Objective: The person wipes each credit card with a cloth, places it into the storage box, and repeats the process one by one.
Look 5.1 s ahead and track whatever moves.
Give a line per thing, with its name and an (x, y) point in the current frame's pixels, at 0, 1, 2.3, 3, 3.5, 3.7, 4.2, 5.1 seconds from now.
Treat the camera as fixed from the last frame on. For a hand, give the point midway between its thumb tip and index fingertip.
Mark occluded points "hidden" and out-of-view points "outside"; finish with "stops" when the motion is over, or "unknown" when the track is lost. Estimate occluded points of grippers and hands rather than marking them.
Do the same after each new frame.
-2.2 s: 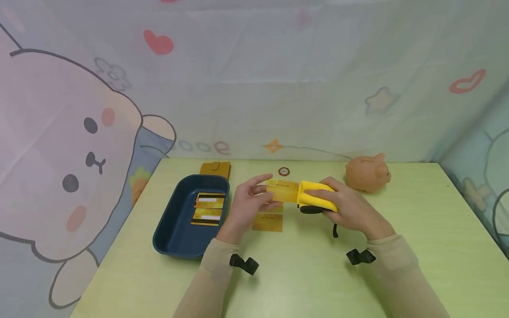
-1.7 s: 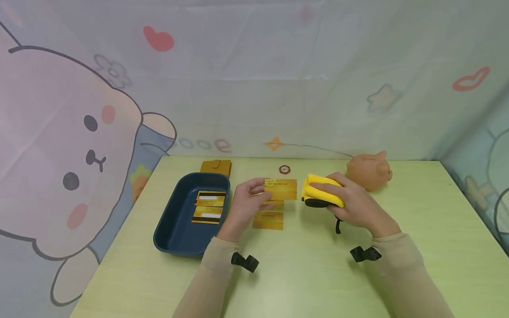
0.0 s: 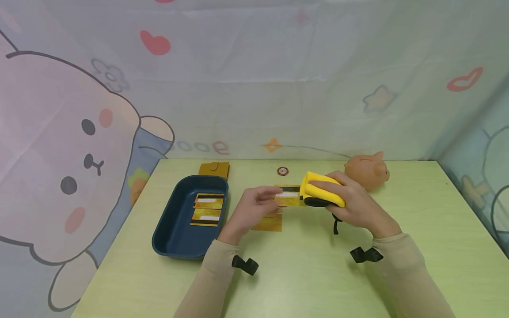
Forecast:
yellow cleaning cloth: (321, 190) (300, 199) (314, 195) (321, 192) stops
gold credit card: (289, 196) hidden (284, 189) (275, 187) (256, 186) (242, 185) (212, 187) (204, 214)
left hand: (278, 195) (286, 193) (273, 183) (262, 180) (243, 179) (231, 178) (203, 181) (199, 204)
right hand: (314, 192) (293, 201) (308, 197) (314, 193) stops

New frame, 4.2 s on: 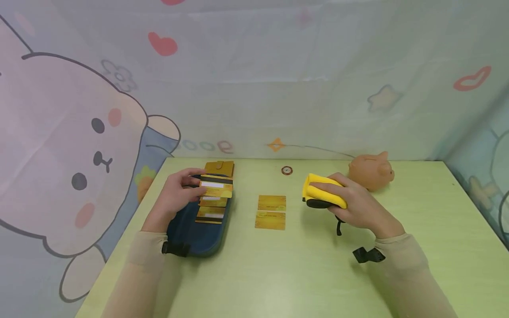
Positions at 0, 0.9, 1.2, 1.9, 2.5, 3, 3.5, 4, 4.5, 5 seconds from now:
gold credit card: (216, 185) (208, 211) (209, 214) stops
left hand: (208, 180) (204, 202) (204, 204) (204, 202) (213, 189) (260, 192) (277, 207) (274, 214) (273, 216) (274, 219)

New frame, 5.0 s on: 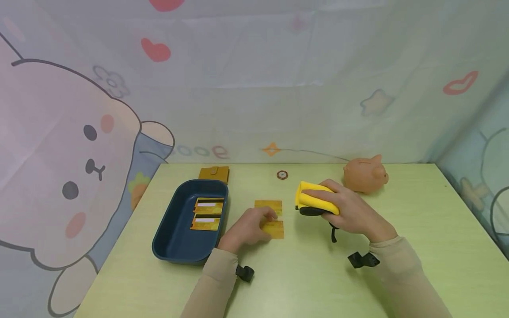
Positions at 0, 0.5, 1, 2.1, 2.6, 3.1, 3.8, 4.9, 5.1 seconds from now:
yellow cleaning cloth: (317, 199) (316, 199) (316, 199) (317, 198) (317, 199) (315, 199) (306, 205) (297, 211) (296, 210)
gold credit card: (271, 230) (272, 229) (273, 230) (276, 225) (278, 218) (279, 213) (279, 212) hidden hidden
left hand: (271, 224) (271, 224) (272, 225) (273, 215) (275, 208) (275, 204) (281, 209) stops
right hand: (309, 201) (309, 200) (309, 201) (309, 201) (309, 201) (308, 202) (298, 207) (287, 213) (287, 213)

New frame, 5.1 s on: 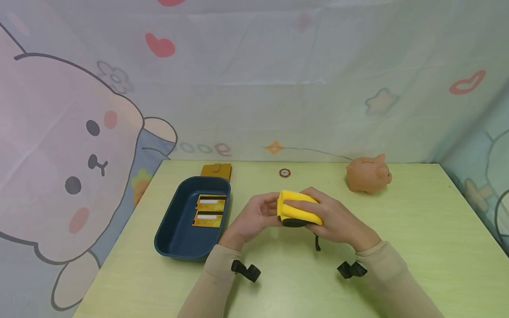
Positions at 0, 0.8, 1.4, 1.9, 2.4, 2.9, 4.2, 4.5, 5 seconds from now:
yellow cleaning cloth: (298, 208) (307, 205) (314, 201) (322, 195) (325, 191) (325, 191) (313, 198) (311, 200) (301, 206)
left hand: (286, 206) (280, 196) (276, 194) (274, 193) (276, 198) (279, 203) (286, 201) stops
right hand: (289, 211) (298, 207) (306, 204) (315, 197) (318, 193) (318, 193) (306, 200) (303, 201) (291, 208)

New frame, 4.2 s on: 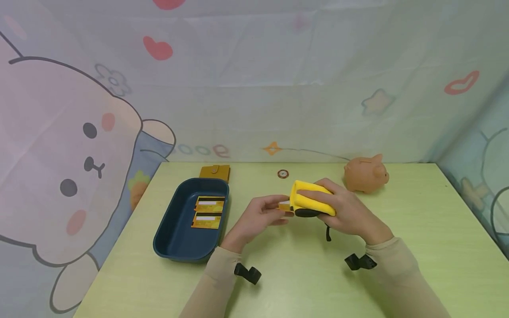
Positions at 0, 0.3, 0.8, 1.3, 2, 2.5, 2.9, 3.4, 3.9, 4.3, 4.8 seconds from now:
yellow cleaning cloth: (312, 199) (309, 200) (300, 207) (301, 206) (314, 199) (319, 196) (323, 190) stops
gold credit card: (286, 207) (283, 205) (281, 202) (280, 199) (283, 198) (285, 198) (285, 197) (276, 198) (237, 188) (208, 190) (199, 201)
left hand: (285, 202) (283, 199) (286, 200) (284, 197) (276, 193) (276, 192) (276, 194) (264, 192) (227, 182) (201, 181) (193, 192)
right hand: (305, 200) (302, 202) (290, 209) (292, 208) (307, 201) (312, 198) (316, 192) stops

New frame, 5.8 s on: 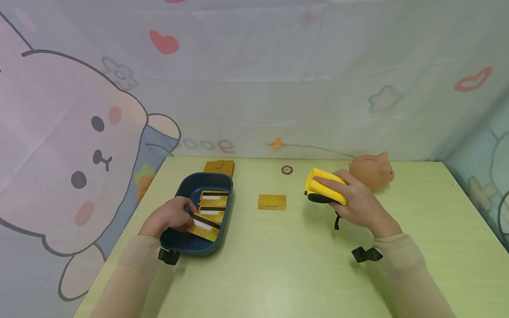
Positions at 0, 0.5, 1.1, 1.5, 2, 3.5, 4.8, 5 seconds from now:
left hand: (197, 216) (198, 221) (197, 224) (196, 222) (230, 194) (267, 196) (269, 202) (270, 202)

